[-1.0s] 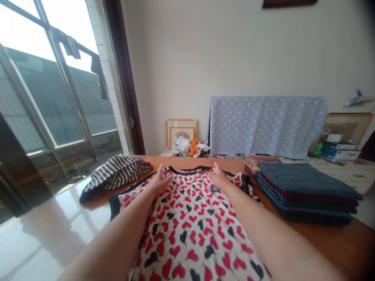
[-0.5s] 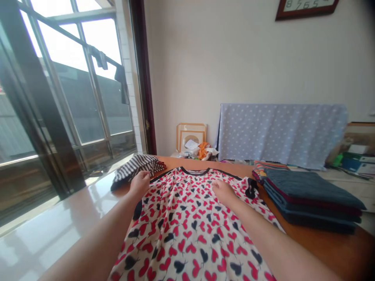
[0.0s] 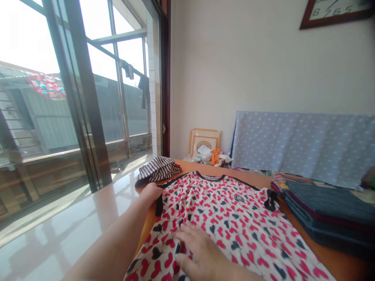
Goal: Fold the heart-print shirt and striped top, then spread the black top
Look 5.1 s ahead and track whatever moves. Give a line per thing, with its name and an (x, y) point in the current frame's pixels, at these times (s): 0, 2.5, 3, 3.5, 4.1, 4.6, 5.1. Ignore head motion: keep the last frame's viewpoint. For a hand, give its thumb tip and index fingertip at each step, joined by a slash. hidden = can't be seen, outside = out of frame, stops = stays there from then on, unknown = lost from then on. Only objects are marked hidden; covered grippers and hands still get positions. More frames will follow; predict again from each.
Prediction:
heart-print shirt with black trim: (211, 220) (207, 215) (207, 216) (206, 216) (204, 228) (206, 235) (211, 247)
left hand: (161, 190)/(158, 191) (172, 175)/(170, 174) (174, 174)/(173, 172) (163, 179)/(164, 181) (159, 225)/(163, 217) (150, 248)/(152, 233) (127, 280)/outside

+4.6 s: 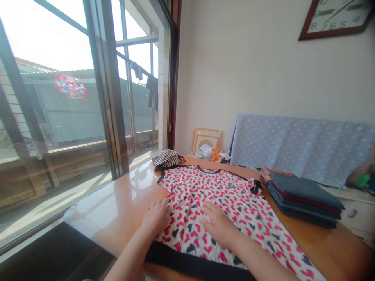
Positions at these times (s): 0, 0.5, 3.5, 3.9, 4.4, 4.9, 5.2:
heart-print shirt with black trim: (206, 201) (209, 205) (213, 215) (213, 211) (210, 203) (206, 201) (206, 201)
left hand: (170, 208)/(169, 201) (159, 221)/(152, 226) (170, 228)/(167, 229) (217, 218)/(213, 210) (239, 214)/(235, 208) stops
right hand: (202, 220)/(200, 209) (250, 248)/(244, 243) outside (283, 252)/(276, 244) (282, 252)/(272, 240) unknown

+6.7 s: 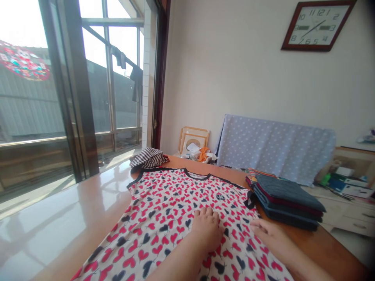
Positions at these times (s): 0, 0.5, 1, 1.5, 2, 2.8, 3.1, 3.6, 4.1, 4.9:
heart-print shirt with black trim: (187, 217) (191, 213) (197, 212) (197, 211) (199, 215) (202, 222) (199, 221) (202, 224) (205, 216) (206, 205)
left hand: (225, 226)/(219, 217) (225, 225)/(220, 217) (227, 224)/(220, 216) (227, 224)/(221, 217) (229, 225)/(223, 217) (231, 237)/(219, 228) (232, 249)/(221, 229) (228, 249)/(219, 232) (246, 211)/(243, 210) (258, 203)/(257, 205)
right hand: (251, 226)/(248, 225) (258, 229)/(252, 229) (262, 227)/(255, 228) (260, 228)/(254, 228) (259, 233)/(253, 230) (257, 237)/(252, 236) (257, 238)/(252, 238) (259, 235)/(252, 231) (270, 228)/(262, 224) (271, 224)/(264, 221)

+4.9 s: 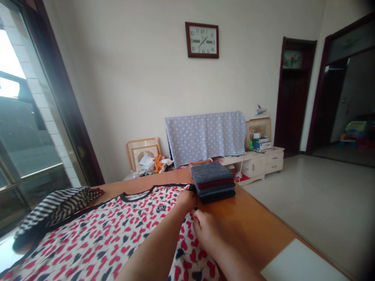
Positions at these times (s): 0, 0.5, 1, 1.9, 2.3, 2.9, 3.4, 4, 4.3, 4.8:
heart-print shirt with black trim: (132, 238) (126, 241) (123, 245) outside outside outside outside outside outside outside
left hand: (195, 198)/(195, 200) (175, 187)/(176, 180) (155, 199)/(153, 198) outside outside outside outside outside outside outside
right hand: (196, 219)/(193, 218) (195, 221)/(193, 224) (188, 236)/(191, 244) (188, 235)/(191, 243) (188, 236)/(192, 243) (188, 237)/(192, 243) (188, 238)/(191, 244) (188, 238)/(191, 244) (188, 235)/(191, 241) (188, 239)/(190, 242)

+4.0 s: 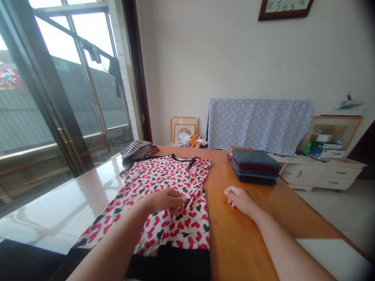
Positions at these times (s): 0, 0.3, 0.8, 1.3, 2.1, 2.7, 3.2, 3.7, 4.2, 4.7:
heart-print shirt with black trim: (169, 194) (169, 191) (160, 188) (156, 186) (162, 186) (162, 185) (164, 187) stops
left hand: (188, 201)/(183, 213) (189, 199)/(179, 203) (183, 201)/(179, 202) (184, 214)/(180, 211) (186, 217)/(187, 217) (184, 205)/(185, 210) (184, 205)/(186, 209) (185, 202)/(186, 205) stops

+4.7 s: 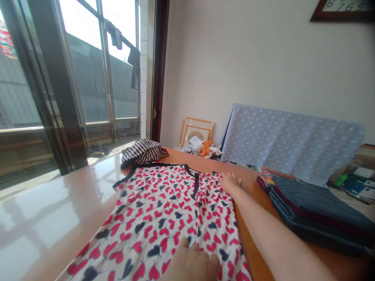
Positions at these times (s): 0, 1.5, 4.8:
heart-print shirt with black trim: (175, 215) (164, 241) (179, 229)
left hand: (215, 274)/(212, 273) outside (242, 221)/(244, 221)
right hand: (221, 177)/(220, 176) (261, 278)/outside unknown

